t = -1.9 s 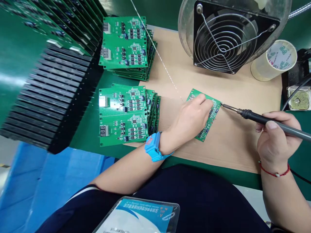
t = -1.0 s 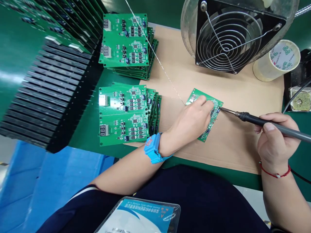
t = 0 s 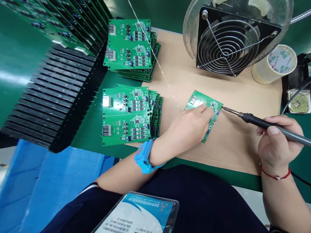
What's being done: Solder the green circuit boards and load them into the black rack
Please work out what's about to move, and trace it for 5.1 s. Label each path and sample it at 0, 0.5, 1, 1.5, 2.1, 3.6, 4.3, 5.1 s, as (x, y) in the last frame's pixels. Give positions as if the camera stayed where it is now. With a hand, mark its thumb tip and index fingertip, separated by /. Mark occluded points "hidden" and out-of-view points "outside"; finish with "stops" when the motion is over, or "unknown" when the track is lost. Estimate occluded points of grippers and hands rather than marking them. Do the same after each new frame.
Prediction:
soldering iron: (264, 124) (272, 125) (263, 129) (259, 129) (257, 131) (260, 132) (264, 128) (257, 133)
green circuit board: (203, 116) (200, 112) (203, 108) (203, 108) (203, 107) (202, 107) (209, 118) (213, 120)
solder wire: (154, 56) (134, 60) (158, 41) (160, 49) (167, 55) (134, 60) (152, 55) (134, 38)
left hand: (205, 118)/(207, 121) (199, 132)/(200, 132) (197, 111)/(204, 114) (205, 111)/(208, 116) (204, 114)/(213, 110) (196, 122)/(194, 118) (210, 129)/(216, 129) (219, 120)/(220, 122)
right hand: (265, 126)/(265, 120) (272, 127)/(272, 121) (261, 128)/(258, 124) (256, 129)/(253, 125) (257, 132)/(253, 127) (259, 133)/(257, 129) (260, 129)/(257, 123) (241, 129)/(246, 118)

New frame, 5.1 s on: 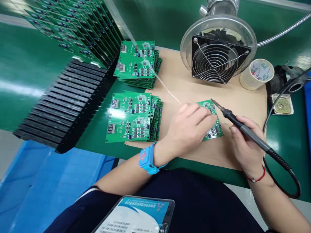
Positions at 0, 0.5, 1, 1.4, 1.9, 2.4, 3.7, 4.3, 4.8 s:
soldering iron: (245, 130) (250, 136) (243, 133) (243, 133) (243, 135) (244, 135) (243, 134) (242, 134) (255, 133)
solder wire: (143, 57) (146, 54) (141, 63) (147, 65) (149, 65) (154, 66) (149, 72) (151, 73) (161, 71)
left hand: (211, 119)/(213, 122) (189, 110)/(194, 114) (185, 106)/(190, 109) (191, 108)/(194, 111) (190, 107)/(193, 112) (194, 110)/(196, 114) (194, 112)/(197, 115) (197, 114)/(199, 118) (204, 133)/(204, 134)
right hand: (232, 128)/(235, 117) (239, 136)/(245, 126) (233, 135)/(236, 128) (233, 135)/(235, 128) (235, 135)/(237, 129) (235, 135)/(236, 129) (235, 135)/(236, 128) (235, 136)/(236, 129) (248, 135)/(250, 129)

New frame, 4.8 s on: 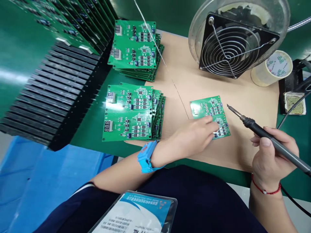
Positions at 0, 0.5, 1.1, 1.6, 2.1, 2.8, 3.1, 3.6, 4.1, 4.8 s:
soldering iron: (266, 135) (263, 151) (256, 146) (255, 145) (256, 147) (259, 149) (257, 150) (258, 150) (255, 149) (255, 149)
green circuit board: (210, 118) (209, 106) stops
solder wire: (163, 60) (145, 57) (173, 56) (165, 56) (177, 57) (160, 63) (157, 65) (162, 65) (170, 65) (171, 64)
left hand: (209, 132)/(209, 133) (200, 117)/(208, 118) (206, 111)/(206, 118) (204, 110)/(205, 115) (208, 113)/(208, 119) (209, 117)/(210, 121) (207, 114)/(210, 119) (203, 114)/(208, 119) (209, 114)/(210, 118) (209, 113)/(210, 118)
right hand: (259, 137)/(261, 130) (253, 149)/(256, 144) (246, 145)/(249, 139) (246, 146)/(249, 139) (249, 147)/(251, 141) (252, 149)/(256, 144) (249, 150)/(251, 145) (251, 150)/(255, 143) (248, 149)/(251, 144) (249, 150)/(251, 144)

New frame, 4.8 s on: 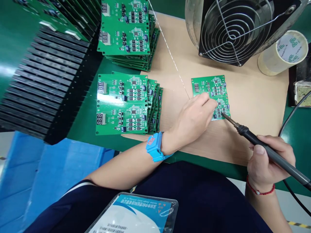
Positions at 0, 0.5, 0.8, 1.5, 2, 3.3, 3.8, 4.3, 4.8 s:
soldering iron: (260, 144) (264, 148) (262, 148) (267, 149) (264, 151) (296, 137) (293, 107) (304, 106) (309, 100)
green circuit board: (211, 98) (211, 98) (211, 98) (211, 98) (211, 99) (212, 99) (213, 99) (207, 116) (214, 124)
solder wire: (169, 50) (172, 48) (175, 50) (153, 46) (148, 29) (143, 14) hidden hidden hidden
left hand: (211, 106)/(212, 111) (212, 108)/(212, 113) (215, 111)/(213, 115) (205, 100)/(206, 105) (206, 103)/(208, 108) (202, 96)/(205, 98) (212, 116)/(214, 106) (205, 120)/(202, 116) (205, 110)/(200, 106)
right hand: (253, 145)/(256, 139) (256, 149)/(260, 142) (254, 148)/(258, 142) (260, 149)/(262, 144) (257, 149)/(258, 146) (282, 138)/(293, 127) (281, 99)/(289, 80) (288, 103)/(295, 87) (300, 99)/(301, 84)

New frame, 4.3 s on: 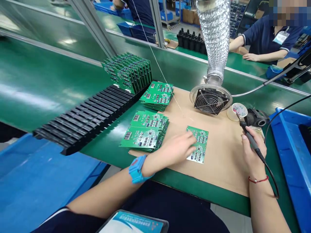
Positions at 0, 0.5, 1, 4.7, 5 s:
soldering iron: (251, 138) (254, 136) (256, 135) hidden hidden
green circuit board: (197, 144) (202, 152) (158, 136) hidden hidden
stack of green circuit boards: (145, 131) (145, 131) (145, 131) (44, 113) (35, 118)
left hand: (195, 147)/(193, 145) (196, 140)/(192, 137) (160, 114)/(161, 114) outside/(9, 103) outside/(9, 98)
right hand: (243, 137)/(244, 128) (248, 135)/(248, 127) (253, 133)/(252, 127) unknown

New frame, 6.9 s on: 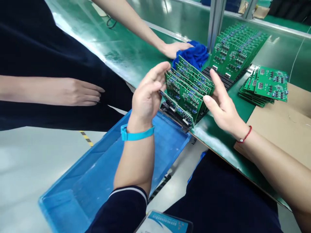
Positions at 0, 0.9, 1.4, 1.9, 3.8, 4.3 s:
left hand: (163, 73)/(169, 64) (166, 89)/(168, 73) (166, 87)/(165, 77) (164, 90)/(172, 83) (168, 87)/(173, 80) (172, 82)/(170, 68)

